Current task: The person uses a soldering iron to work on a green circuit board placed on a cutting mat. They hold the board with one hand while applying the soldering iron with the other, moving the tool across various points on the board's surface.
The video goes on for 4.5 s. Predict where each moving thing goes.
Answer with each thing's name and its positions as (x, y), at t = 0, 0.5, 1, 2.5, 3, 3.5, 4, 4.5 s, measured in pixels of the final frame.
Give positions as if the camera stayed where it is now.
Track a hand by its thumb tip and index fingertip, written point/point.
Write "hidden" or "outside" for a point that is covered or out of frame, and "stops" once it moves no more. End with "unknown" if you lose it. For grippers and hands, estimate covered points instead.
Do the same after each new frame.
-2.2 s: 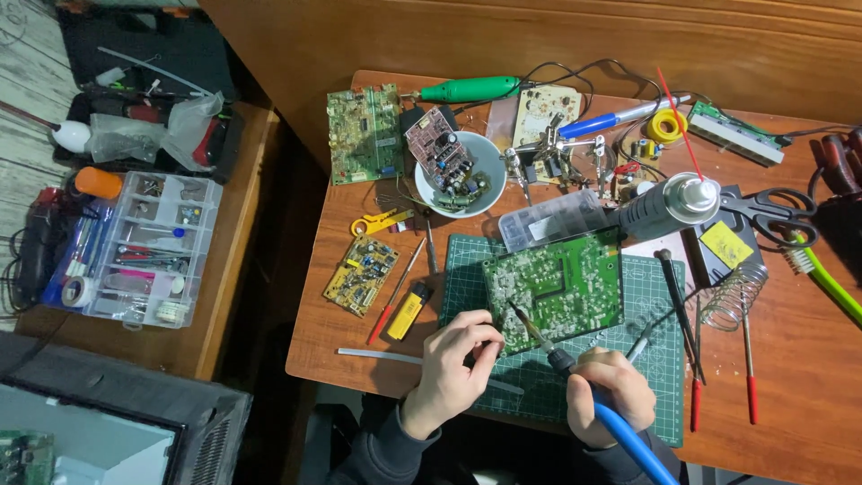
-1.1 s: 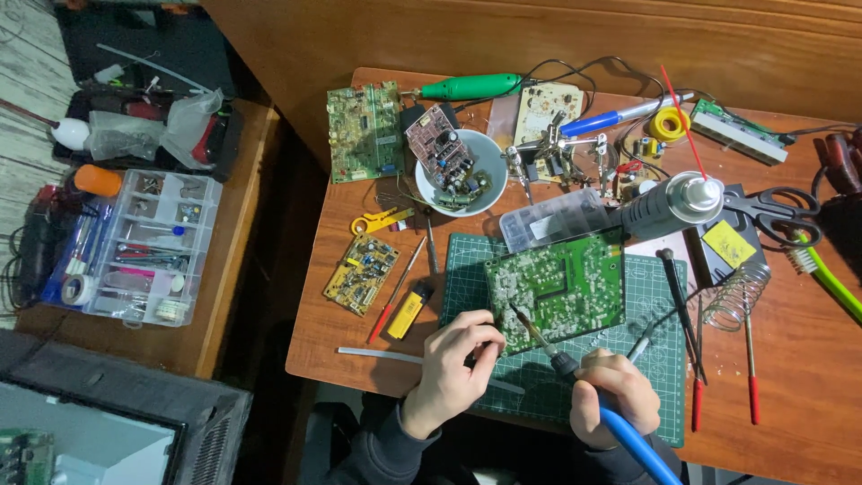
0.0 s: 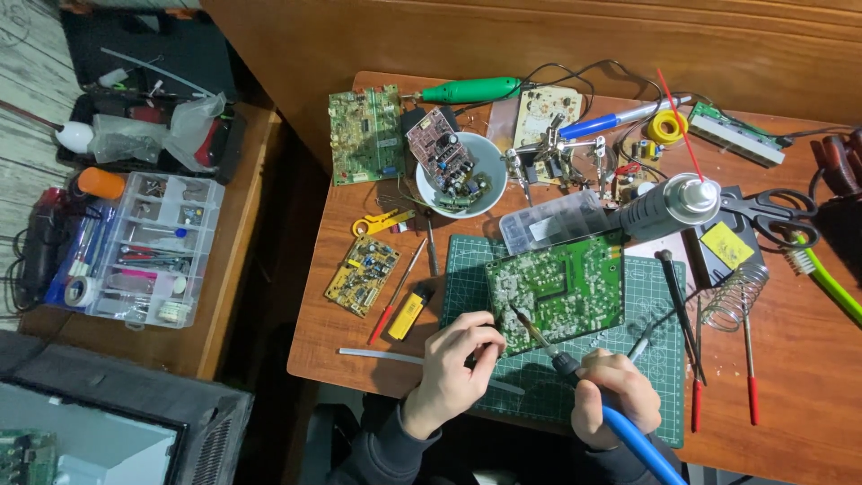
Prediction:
right hand: (587, 381)/(583, 375) (589, 380)/(583, 375) (591, 378)/(588, 379) (590, 379)/(588, 380) (596, 384)/(589, 372) (613, 382)/(598, 379) (605, 376)/(598, 377) (600, 371)/(592, 381)

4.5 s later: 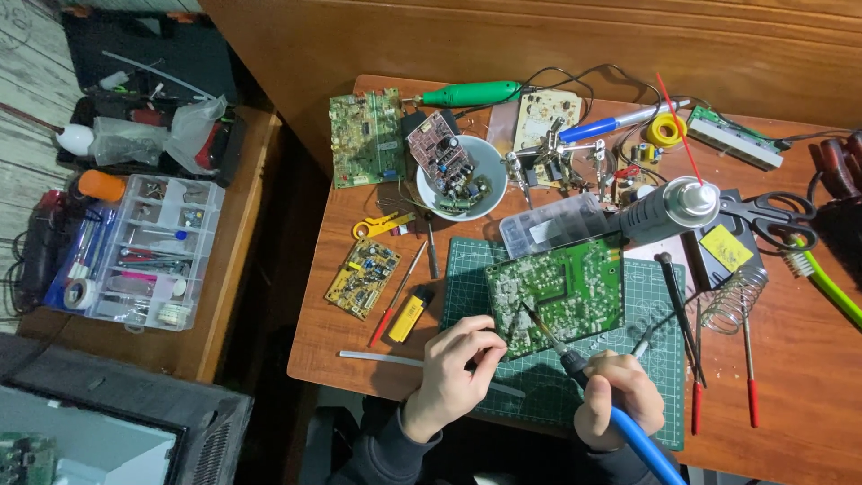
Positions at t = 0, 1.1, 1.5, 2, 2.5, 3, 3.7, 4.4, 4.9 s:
right hand: (599, 373)/(592, 383) (596, 378)/(589, 374) (614, 368)/(598, 363) (610, 368)/(597, 361) (612, 368)/(599, 364) (611, 370)/(600, 367) (617, 384)/(603, 377) stops

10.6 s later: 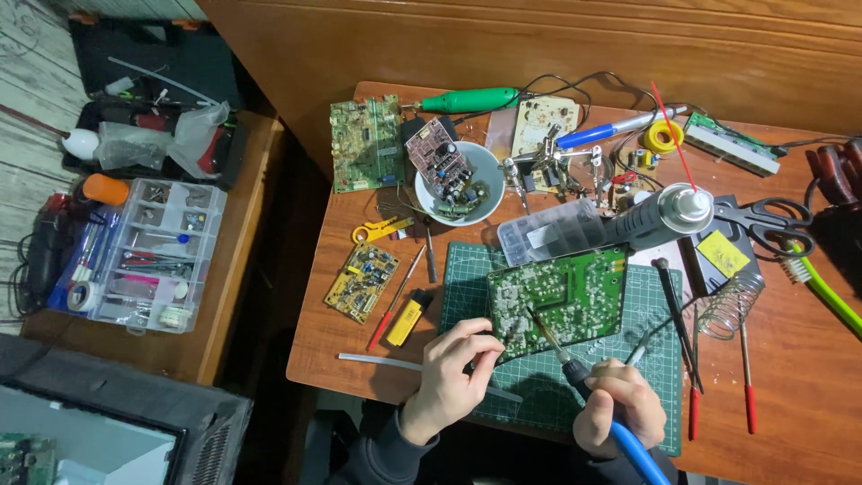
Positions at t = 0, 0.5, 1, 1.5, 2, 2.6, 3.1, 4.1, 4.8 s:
soldering iron with blue handle: (602, 411) (606, 412) (608, 415) (607, 409) (606, 406) (611, 404) (653, 363) (624, 392) (614, 390)
right hand: (607, 394)/(594, 386) (611, 393)/(597, 386) (616, 395)/(603, 389) (608, 388)/(596, 383) (604, 380)/(595, 380) (607, 380)/(601, 378) (624, 341)/(632, 334) (605, 361)/(603, 364) (594, 360)/(597, 363)

